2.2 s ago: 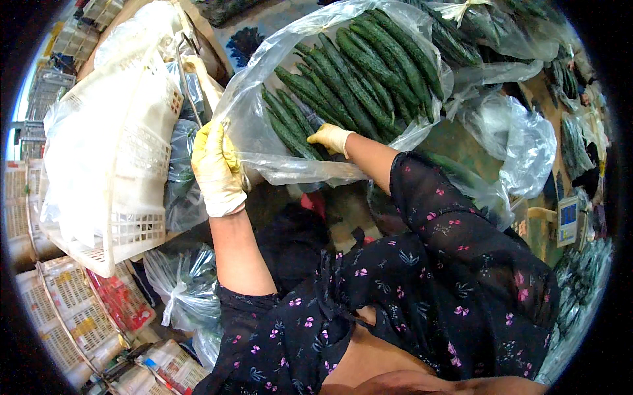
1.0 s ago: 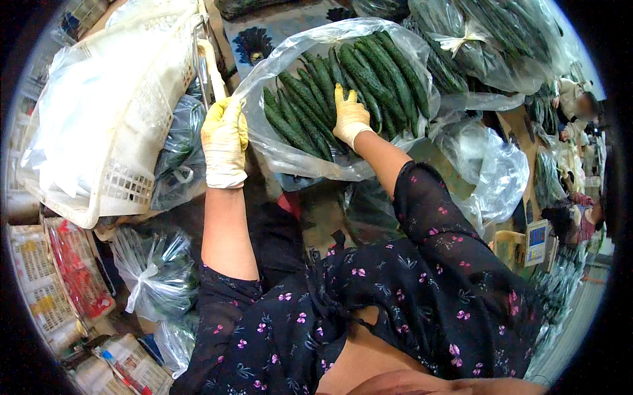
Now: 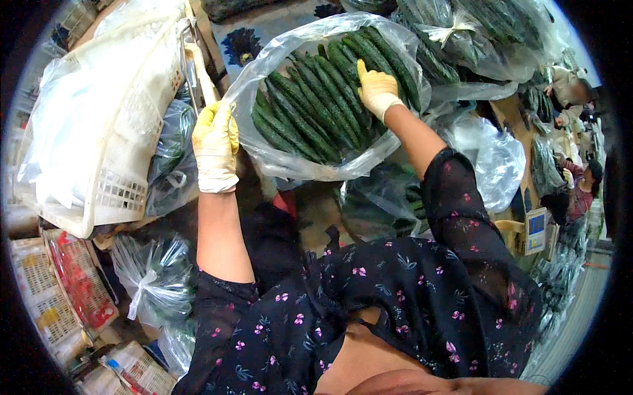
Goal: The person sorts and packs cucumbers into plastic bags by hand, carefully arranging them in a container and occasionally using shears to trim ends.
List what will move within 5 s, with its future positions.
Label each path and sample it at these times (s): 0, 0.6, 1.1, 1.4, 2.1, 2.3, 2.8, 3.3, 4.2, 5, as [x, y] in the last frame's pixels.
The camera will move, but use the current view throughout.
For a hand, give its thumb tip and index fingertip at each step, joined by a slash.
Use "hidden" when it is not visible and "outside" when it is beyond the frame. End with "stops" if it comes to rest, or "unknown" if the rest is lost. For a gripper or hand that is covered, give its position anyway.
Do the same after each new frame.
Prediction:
large clear plastic bag of cucumbers: [328, 96] [330, 95] [329, 96] [328, 96] [330, 95] [326, 93] [332, 95] [345, 99] [372, 110] [361, 106]
pair of green cucumbers: hidden hidden hidden hidden hidden hidden [288, 135] [295, 119] [524, 202] hidden
long green cucumber: hidden [335, 88] [345, 85] [333, 88] [294, 106] hidden hidden hidden hidden hidden
right hand: [362, 89]/[362, 64] [304, 146]/[300, 126] [359, 106]/[370, 67] [363, 126]/[370, 91] [293, 140]/[297, 116] [290, 139]/[301, 134] [298, 150]/[305, 141] [333, 124]/[329, 108] [508, 209]/[508, 177] [438, 192]/[435, 181]

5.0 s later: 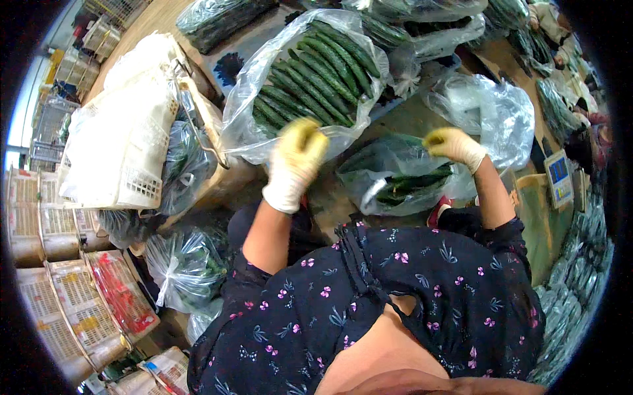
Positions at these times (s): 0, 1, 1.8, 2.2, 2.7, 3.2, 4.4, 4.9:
large clear plastic bag of cucumbers: [307, 87] [297, 86] [294, 88] [297, 88] [295, 89] stops
long green cucumber: hidden hidden hidden hidden [312, 72] [316, 76] [323, 77] [288, 113]
left hand: [323, 148]/[311, 129] [215, 113]/[216, 107] stops
right hand: [429, 155]/[427, 145] [295, 136]/[297, 115] [295, 134]/[302, 112] [274, 156]/[273, 131] [321, 103]/[319, 76] [345, 101]/[340, 67] [350, 91]/[351, 79] [312, 140]/[311, 129]

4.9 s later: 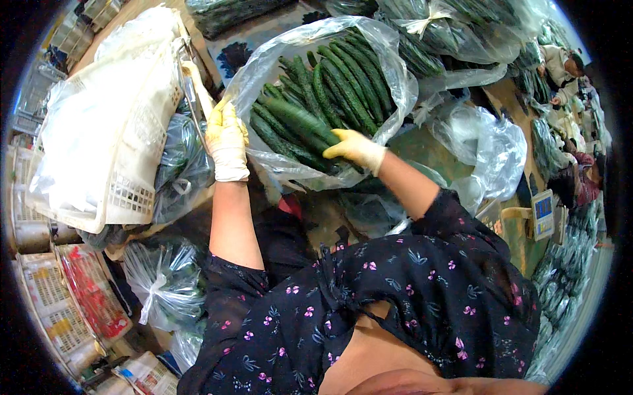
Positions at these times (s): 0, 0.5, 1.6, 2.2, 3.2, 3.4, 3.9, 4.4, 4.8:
large clear plastic bag of cucumbers: [319, 103] [321, 103] [319, 104] [321, 105] [314, 99] [337, 103] stops
small clear plastic bag of cucumbers: [378, 202] [378, 202] [378, 202] [378, 202] [378, 202] [378, 202] [446, 231] [456, 215] [457, 214]
pair of green cucumbers: hidden hidden [286, 136] [295, 138] [405, 125] [454, 134] [488, 200] [402, 196] [398, 192]
right hand: [326, 155]/[322, 141] [323, 127]/[340, 107] [298, 152]/[298, 137] [327, 158]/[302, 128] [421, 147]/[398, 123] [455, 172]/[438, 135] [505, 196]/[499, 167] [393, 206]/[394, 189] [387, 195]/[385, 180]

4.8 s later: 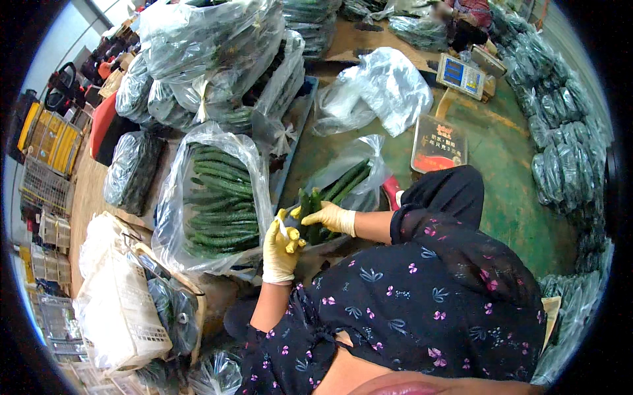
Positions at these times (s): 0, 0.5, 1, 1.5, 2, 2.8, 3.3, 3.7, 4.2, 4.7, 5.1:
small clear plastic bag of cucumbers: [338, 191] [338, 193] [334, 205] [341, 203] [336, 205] [344, 201] [343, 200] [338, 201] [347, 204] [341, 208] [339, 208]
pair of green cucumbers: [311, 212] [320, 225] hidden hidden hidden hidden hidden hidden hidden hidden hidden
left hand: [274, 220]/[287, 210] [276, 223]/[288, 214] [279, 229]/[292, 218] [272, 223]/[288, 214] [267, 228]/[281, 219] [277, 228]/[292, 221] [270, 226]/[279, 214] [245, 232]/[272, 211] [258, 218]/[278, 207] [261, 226]/[283, 212] [260, 226]/[283, 210]
right hand: [302, 223]/[294, 214] [325, 225]/[309, 224] [336, 193]/[337, 181] [391, 159]/[390, 147] [340, 212]/[315, 198] [323, 252]/[319, 250] [372, 149]/[370, 137] [383, 130]/[384, 125] [335, 194]/[334, 190] [349, 186]/[347, 171] [329, 189]/[326, 178]

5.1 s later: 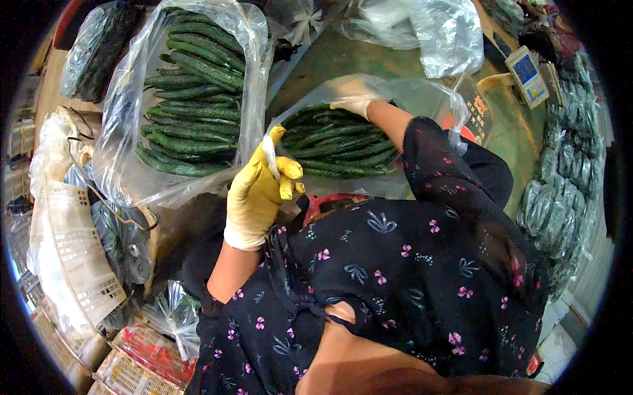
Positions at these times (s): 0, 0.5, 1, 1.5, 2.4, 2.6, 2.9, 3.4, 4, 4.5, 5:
small clear plastic bag of cucumbers: [346, 136] [365, 143] [344, 168] [343, 168] [304, 155] [283, 164] [283, 160] [325, 124] [267, 161] [285, 152] [282, 160]
long green cucumber: hidden hidden [338, 107] [357, 112] [185, 101] [190, 95] [188, 105] hidden hidden hidden hidden
long green cucumber: hidden hidden hidden hidden hidden hidden hidden [173, 88] [188, 76] [188, 82] [173, 85]
left hand: [249, 164]/[283, 134] [265, 162]/[294, 136] [275, 164]/[295, 139] [275, 160]/[296, 135] [330, 197]/[326, 163] [311, 198]/[315, 177] [314, 187]/[319, 181] [310, 201]/[309, 181] [284, 165]/[294, 167] [297, 172]/[312, 167] [310, 180]/[318, 160]
right hand: [334, 103]/[334, 89] [330, 121]/[328, 115] [351, 109]/[350, 100] [407, 102]/[396, 95] [221, 113]/[218, 109] [223, 110]/[219, 106] [194, 108]/[193, 96] [190, 149]/[183, 139] [206, 87]/[203, 84] [175, 80]/[179, 82] [226, 111]/[221, 87]

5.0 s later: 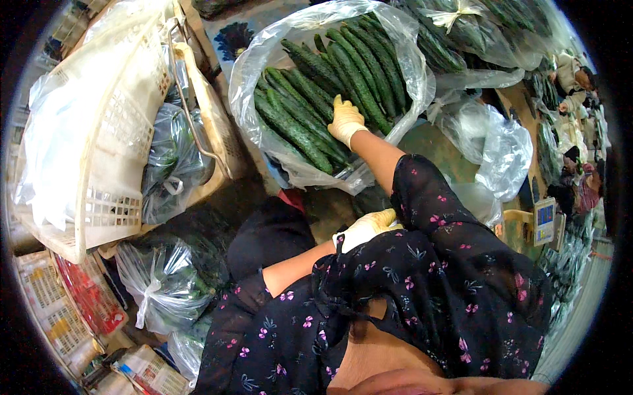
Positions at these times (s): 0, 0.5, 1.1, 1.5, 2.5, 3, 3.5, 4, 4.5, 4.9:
small clear plastic bag of cucumbers: [386, 200] [387, 199] [397, 200] [395, 200] [438, 237] [445, 234] [426, 214] [391, 202] [425, 219] [436, 228]
long green cucumber: hidden [318, 97] [331, 105] [336, 108] [462, 235] [428, 189] hidden hidden hidden hidden
green cucumber with cut end: hidden hidden hidden hidden hidden hidden [343, 110] [327, 99] [383, 111] [451, 138]
left hand: [404, 228]/[412, 216] [407, 231]/[409, 225] [408, 235]/[407, 216] [410, 233]/[412, 220] [410, 207]/[407, 179] [420, 214]/[423, 194] [433, 235]/[429, 204] [422, 237]/[428, 212] [417, 232]/[416, 202] [411, 209]/[412, 185]
right hand: [334, 124]/[341, 101] [338, 126]/[344, 116] [333, 120]/[333, 113] [334, 124]/[332, 117] [489, 278]/[485, 253] [460, 203]/[466, 193] [383, 122]/[380, 115] [345, 142]/[338, 131] [413, 137]/[393, 122] [442, 202]/[427, 163]

